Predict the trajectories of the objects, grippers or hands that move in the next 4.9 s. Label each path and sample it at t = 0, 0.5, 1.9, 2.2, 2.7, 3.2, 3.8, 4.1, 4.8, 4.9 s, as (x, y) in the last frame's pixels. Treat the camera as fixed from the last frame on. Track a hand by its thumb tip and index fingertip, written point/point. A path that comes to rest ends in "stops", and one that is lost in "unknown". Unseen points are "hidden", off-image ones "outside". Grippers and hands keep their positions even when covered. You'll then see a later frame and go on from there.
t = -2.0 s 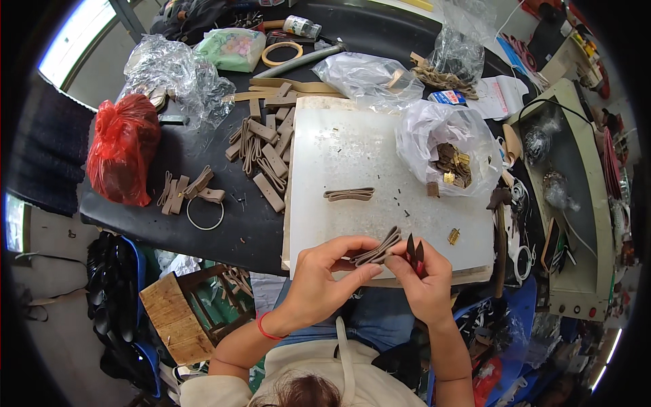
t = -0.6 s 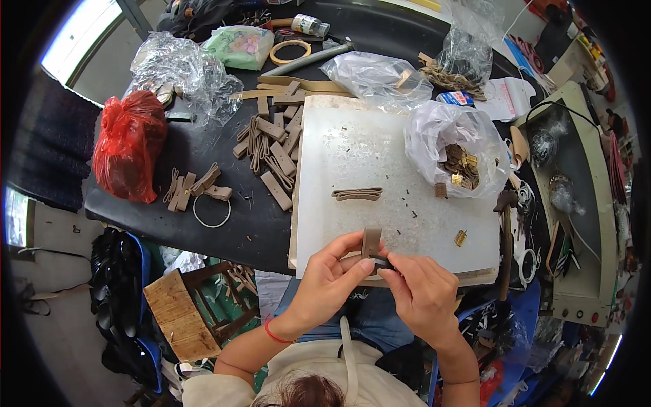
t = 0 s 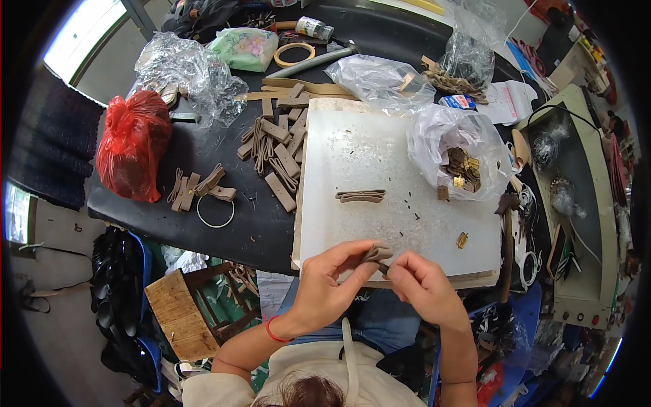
red-handled thread snips: (386, 270) (424, 264) (450, 249) (447, 250) (445, 252) stops
taupe folded strap bow: (375, 254) (380, 263) (201, 170) stops
small gold metal buckle: (462, 240) (462, 240) (426, 232) stops
left hand: (369, 268)/(376, 246) (366, 271)/(373, 243) (316, 138)/(299, 127) (299, 122)/(295, 114) (326, 114)/(334, 89) (285, 107)/(281, 95) (273, 145)/(278, 120) (298, 170)/(305, 138) (383, 170)/(397, 132) (375, 178)/(388, 137)
right hand: (390, 275)/(397, 279) (388, 272)/(394, 245) (434, 235)/(440, 232) stops

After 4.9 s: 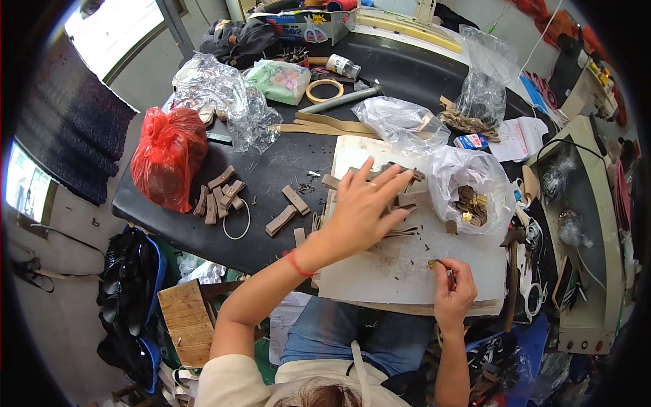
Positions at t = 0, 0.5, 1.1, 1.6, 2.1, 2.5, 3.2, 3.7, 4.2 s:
red-handled thread snips: (451, 281) (452, 281) (453, 281) (451, 281) (460, 282) hidden hidden (438, 303) (440, 299)
taupe folded strap bow: hidden hidden hidden hidden (384, 217) (384, 217) (384, 217) (401, 258) (416, 272)
small gold metal buckle: (432, 264) (434, 265) (434, 264) (433, 266) (437, 278) (408, 302) (421, 276) (406, 291) (408, 288)
left hand: (394, 211)/(407, 175) (313, 235)/(320, 200) (316, 233)/(310, 209) (321, 189)/(302, 197) (424, 261)/(426, 246) (402, 292)/(407, 297) (371, 227)/(374, 210) (386, 272)/(394, 247) (398, 298)/(409, 273)
right hand: (439, 267)/(445, 264) (441, 267)/(445, 264) (441, 267)/(447, 264) (440, 267)/(446, 264) (443, 277)/(445, 269) (413, 304)/(412, 289) (424, 293)/(428, 267) (411, 294)/(414, 284) (413, 292)/(419, 282)

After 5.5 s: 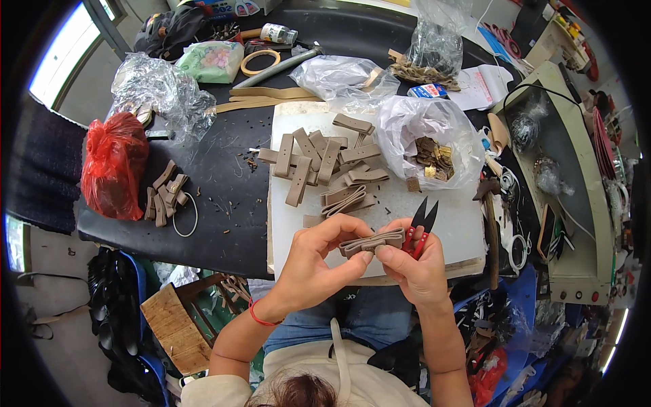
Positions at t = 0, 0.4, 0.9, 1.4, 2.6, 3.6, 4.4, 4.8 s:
red-handled thread snips: (419, 229) (412, 222) (414, 245) (374, 249) (432, 235) (378, 284) (413, 269) (410, 278)
taupe folded strap bow: (323, 222) (323, 222) (323, 222) (323, 222) (323, 222) (323, 222) (323, 222) (356, 247)
taupe folded strap bow: (371, 242) (368, 234) (362, 243) (351, 233) (192, 183) stops
small gold metal buckle: hidden hidden hidden hidden hidden (352, 261) (388, 248) (369, 276)
left hand: (367, 255)/(368, 232) (365, 244)/(366, 223) (351, 253)/(366, 237) (350, 249)/(361, 225) (348, 259)/(352, 239) (344, 262)/(350, 256) (322, 235)/(319, 211) (336, 250)/(349, 238)
right hand: (380, 248)/(384, 231) (381, 239)/(381, 225) (386, 249)/(390, 223) (372, 258)/(383, 242) (410, 233)/(413, 213) (364, 273)/(357, 253) (387, 255)/(390, 238) (374, 277)/(374, 263)

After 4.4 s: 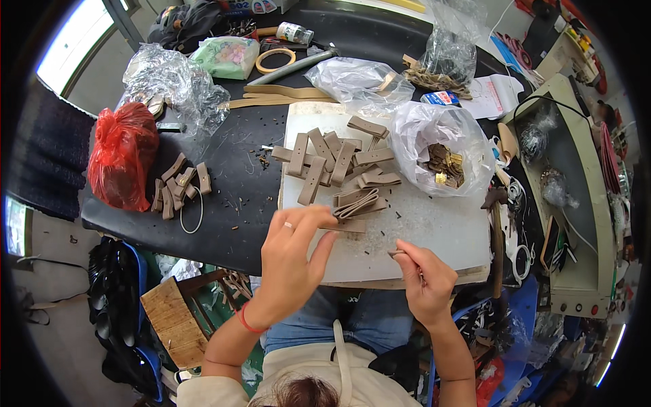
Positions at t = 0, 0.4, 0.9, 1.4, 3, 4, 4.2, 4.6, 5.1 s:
red-handled thread snips: (420, 275) (417, 283) (413, 258) (422, 245) hidden (441, 228) (419, 258) (393, 288) (400, 280)
taupe folded strap bow: (343, 225) (366, 251) (370, 253) (372, 254) (362, 267) (213, 189) stops
small gold metal buckle: (397, 252) (377, 280) (374, 263) (374, 260) hidden hidden hidden hidden hidden
small gold metal buckle: hidden hidden hidden hidden hidden (409, 220) (382, 266) (372, 274) (371, 268)
left hand: (331, 237)/(330, 213) (346, 253)/(359, 241) (370, 273)/(370, 245) (371, 269)/(370, 246) (353, 277)/(358, 258) (376, 260)/(383, 238) (376, 263)/(382, 256) (363, 266)/(368, 267) (345, 229)/(337, 217)
right hand: (395, 260)/(399, 242) (382, 281)/(383, 267) (382, 266)/(382, 259) (383, 257)/(389, 233) (374, 277)/(381, 291) (420, 220)/(421, 202) (389, 261)/(388, 247) (384, 285)/(373, 265) (392, 264)/(389, 240)

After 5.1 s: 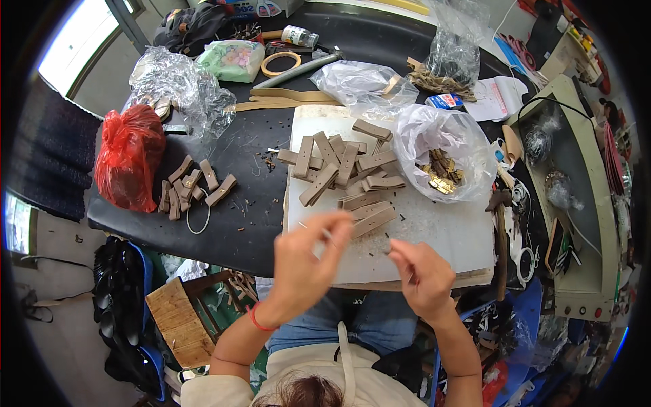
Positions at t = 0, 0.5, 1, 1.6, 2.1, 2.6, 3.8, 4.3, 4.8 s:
red-handled thread snips: (404, 281) (412, 273) (421, 256) (418, 245) (420, 241) (388, 265) hidden (397, 284) (389, 294)
taupe folded strap bow: (318, 184) (367, 239) (382, 247) (378, 257) (380, 257) (367, 248) hidden (228, 202) (228, 202)
small gold metal buckle: (376, 269) (375, 263) (384, 257) (380, 263) (381, 261) hidden hidden hidden hidden
left hand: (351, 230)/(343, 219) (355, 252)/(361, 224) (371, 264)/(377, 237) (376, 272)/(375, 251) (362, 254)/(378, 247) (361, 258)/(372, 242) (260, 206)/(255, 185) (372, 258)/(378, 256) (374, 258)/(377, 251)
right hand: (397, 265)/(394, 242) (380, 268)/(384, 253) (391, 257)/(392, 252) (384, 261)/(384, 242) (394, 257)/(387, 237) (384, 272)/(396, 251) (448, 177)/(445, 162) (389, 276)/(384, 258) (395, 278)/(388, 256)

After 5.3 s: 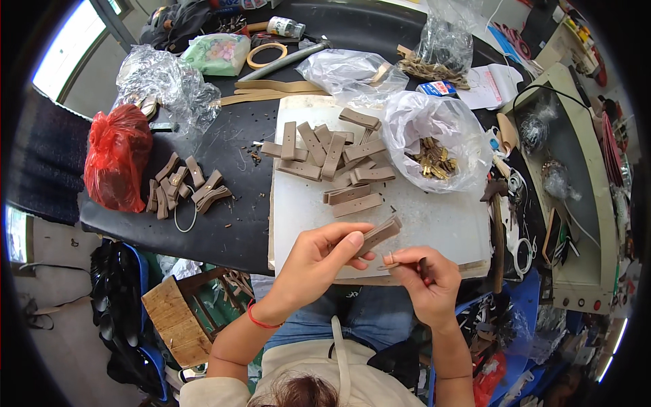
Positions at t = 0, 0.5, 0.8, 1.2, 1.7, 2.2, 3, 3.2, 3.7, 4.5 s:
red-handled thread snips: (423, 271) (426, 262) (419, 260) (415, 250) (409, 243) (400, 245) (379, 261) (379, 262) (370, 262) (430, 166)
taupe folded strap bow: (376, 236) (386, 239) (385, 234) (378, 241) (367, 254) (362, 241) (358, 242) (358, 244) (357, 256) (192, 195)
small gold metal buckle: (390, 264) (390, 253) (386, 250) (383, 250) (371, 261) hidden hidden hidden hidden hidden
left hand: (363, 237)/(373, 229) (367, 241)/(380, 229) (370, 246)/(381, 229) (373, 262)/(374, 232) (369, 261)/(370, 241) (356, 252)/(367, 233) (357, 258)/(360, 224) (357, 259)/(359, 224) (355, 265)/(360, 237) (266, 207)/(257, 180)
right hand: (395, 263)/(396, 256) (391, 258)/(397, 249) (390, 255)/(396, 246) (386, 255)/(389, 247) (378, 260)/(375, 238) (392, 256)/(403, 239) (376, 266)/(388, 253) (375, 269)/(384, 255) (379, 262)/(379, 269) (432, 168)/(430, 154)

